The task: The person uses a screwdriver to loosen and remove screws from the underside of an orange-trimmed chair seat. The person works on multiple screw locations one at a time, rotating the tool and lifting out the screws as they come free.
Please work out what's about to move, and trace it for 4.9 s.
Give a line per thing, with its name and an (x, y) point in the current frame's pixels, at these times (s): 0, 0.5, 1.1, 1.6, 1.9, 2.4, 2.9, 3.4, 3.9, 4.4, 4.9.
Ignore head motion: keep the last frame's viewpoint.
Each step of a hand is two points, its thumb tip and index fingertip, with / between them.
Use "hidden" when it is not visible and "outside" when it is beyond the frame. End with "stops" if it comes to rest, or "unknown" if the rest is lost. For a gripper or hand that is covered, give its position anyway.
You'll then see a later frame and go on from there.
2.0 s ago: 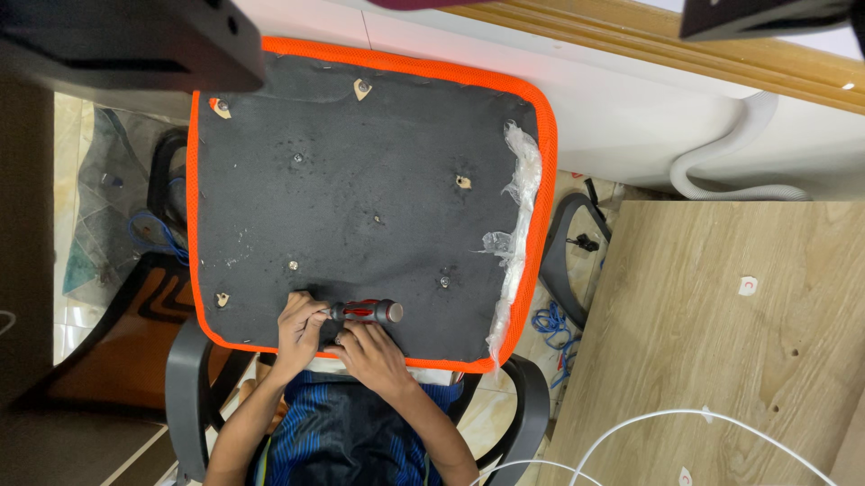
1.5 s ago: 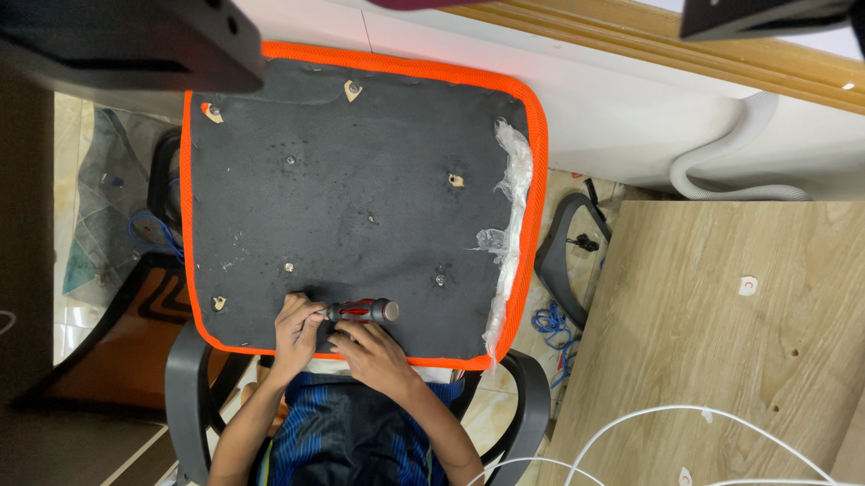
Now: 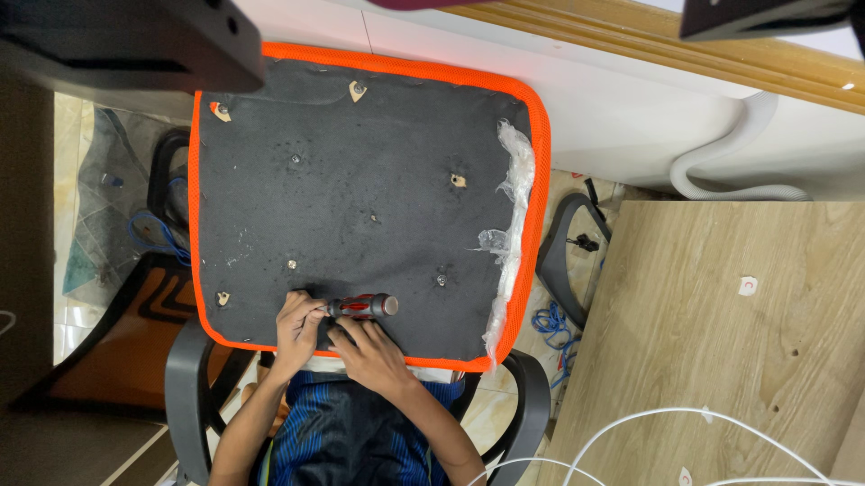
red and black screwdriver: (351, 306) (355, 306) (353, 305) (350, 298) (353, 298) (358, 291) (359, 283) (356, 282) stops
left hand: (326, 308)/(327, 308) (328, 308)/(328, 308) (325, 307)/(326, 307) (323, 302)/(327, 301) (326, 302)/(330, 301) (327, 296)/(332, 296) (331, 290)/(336, 289) (329, 289)/(333, 288) stops
right hand: (334, 350)/(335, 333) (333, 347)/(337, 334) (327, 355)/(339, 332) (332, 349)/(334, 330) (330, 345)/(338, 332) (334, 341)/(335, 327) (333, 334)/(339, 321) (331, 334)/(340, 318) (327, 336)/(338, 311) stops

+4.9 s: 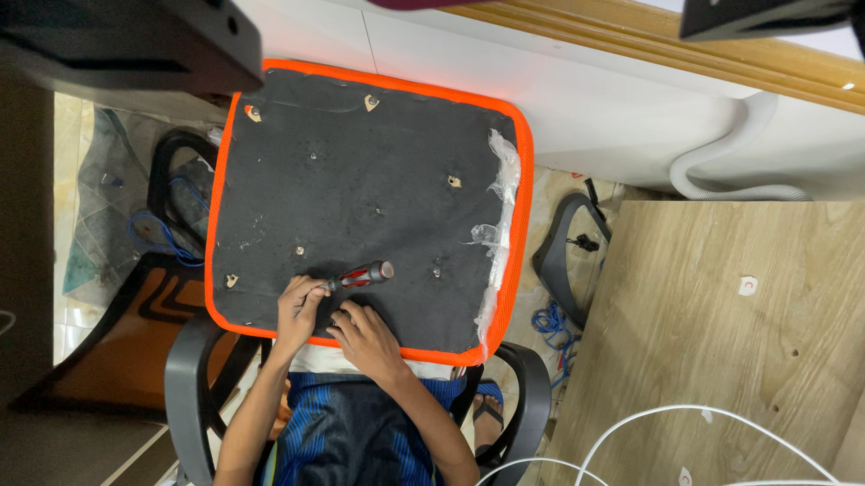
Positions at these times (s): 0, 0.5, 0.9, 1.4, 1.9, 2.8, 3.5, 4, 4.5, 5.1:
red and black screwdriver: (351, 278) (351, 278) (350, 278) (349, 278) (349, 278) (421, 313) (362, 316) (352, 305) (343, 313) (317, 339)
left hand: (324, 286)/(330, 285) (324, 286)/(329, 286) (323, 286)/(328, 287) (323, 285)/(329, 286) (323, 288)/(328, 287) (345, 325)/(338, 304) (329, 328)/(330, 318) (330, 329)/(329, 316) (329, 327)/(329, 302) (328, 330)/(328, 310)
right hand: (329, 332)/(335, 313) (326, 331)/(339, 318) (325, 331)/(340, 316) (331, 332)/(335, 317) (331, 331)/(333, 318) (383, 307)/(375, 306) (351, 317)/(341, 319) (349, 314)/(345, 311) (339, 318)/(336, 314) (330, 324)/(332, 326)

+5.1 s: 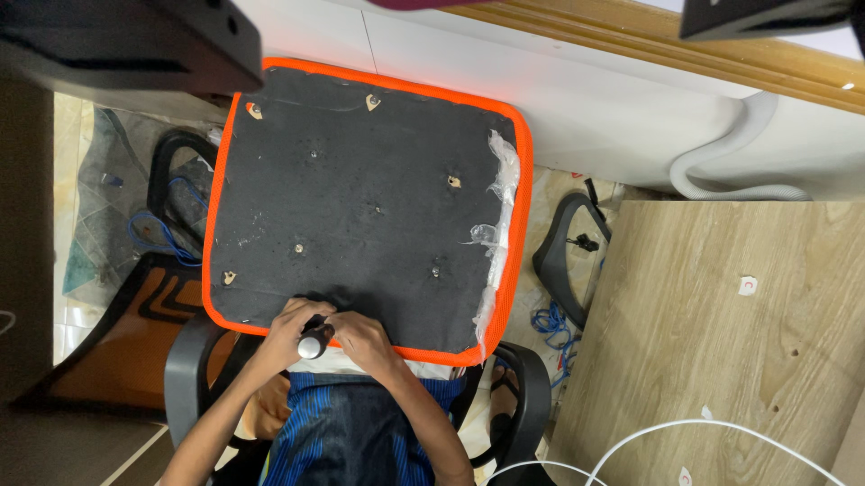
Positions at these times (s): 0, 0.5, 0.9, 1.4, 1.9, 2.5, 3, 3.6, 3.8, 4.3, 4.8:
red and black screwdriver: (318, 339) (315, 318) (325, 331) (313, 336) (316, 342) (324, 341) (333, 344) (317, 341) (320, 342) (328, 334) (322, 341)

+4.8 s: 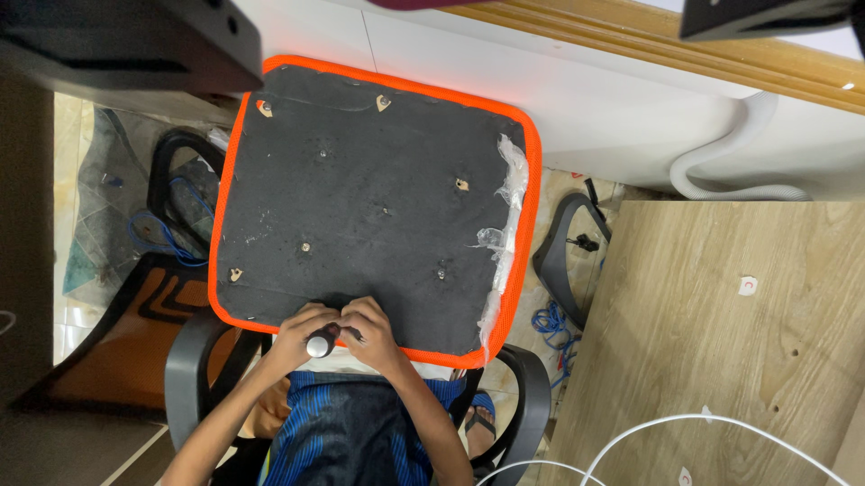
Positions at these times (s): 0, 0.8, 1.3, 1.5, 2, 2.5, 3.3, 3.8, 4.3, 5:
red and black screwdriver: (323, 340) (318, 329) (330, 348) (321, 348) (314, 344) (327, 344) (303, 351) (313, 352) (320, 338) (311, 347)
right hand: (336, 328)/(340, 321) (339, 324)/(335, 318) (341, 327)/(332, 326) (333, 332)/(333, 324) (330, 339)/(314, 325) (340, 335)/(329, 320) (318, 345)/(303, 329) (326, 334)/(317, 326) (338, 331)/(325, 313) (332, 335)/(313, 325)

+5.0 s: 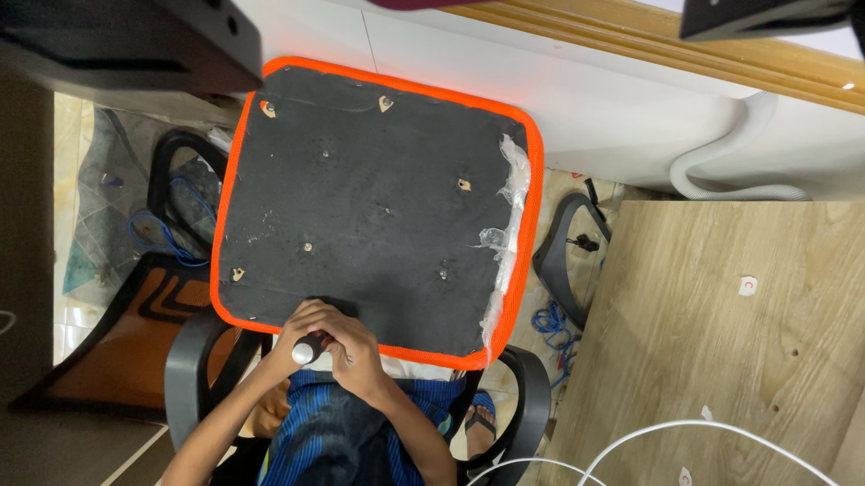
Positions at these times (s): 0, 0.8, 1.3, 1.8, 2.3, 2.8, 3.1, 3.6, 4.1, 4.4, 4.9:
red and black screwdriver: (309, 348) (323, 349) (318, 349) (348, 329) (403, 275) (358, 284) (335, 287) (391, 263) (374, 266) (421, 268) (527, 272)
left hand: (335, 340)/(338, 326) (341, 340)/(340, 326) (341, 342)/(341, 326) (333, 334)/(336, 321) (331, 329)/(341, 323) (283, 266)/(260, 231) (322, 280)/(313, 244) (325, 280)/(316, 257) (253, 244)/(200, 213) (255, 249)/(225, 228) (264, 256)/(230, 235)
right hand: (331, 335)/(311, 326) (339, 334)/(323, 328) (334, 335)/(323, 321) (339, 327)/(337, 317) (398, 281)/(391, 269) (345, 301)/(359, 280) (336, 307)/(348, 282) (376, 280)/(395, 251) (363, 286)/(382, 256) (407, 269)/(419, 264) (514, 268)/(530, 270)

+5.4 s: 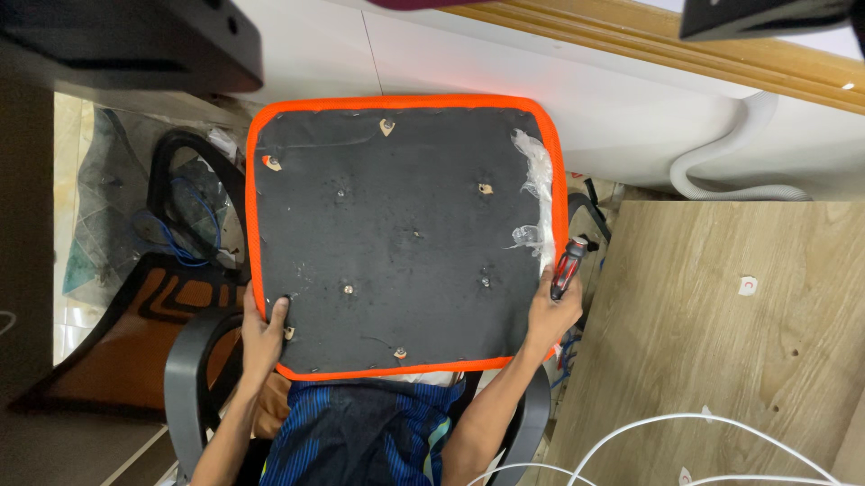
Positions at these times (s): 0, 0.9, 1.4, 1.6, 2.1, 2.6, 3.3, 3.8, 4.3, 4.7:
red and black screwdriver: (565, 274) (395, 267) (349, 255) (371, 272) (367, 270) (360, 297) (364, 281) (335, 289) (338, 289) (330, 299)
left hand: (283, 299)/(259, 274) (344, 278)/(351, 265) (351, 289)/(352, 274) (354, 291)/(350, 275) (337, 277)/(343, 269) (350, 296)/(354, 277) (353, 290)/(352, 276) (350, 291)/(351, 279) (348, 290)/(348, 287) (347, 300)/(347, 289)
right hand: (545, 269)/(561, 271) (373, 272)/(382, 253) (356, 274)/(352, 273) (356, 277)/(350, 276) (357, 278)/(351, 276) (343, 287)/(352, 286) (360, 281)/(357, 279) (350, 284)/(355, 288) (342, 304)/(345, 269) (339, 300)/(342, 283)

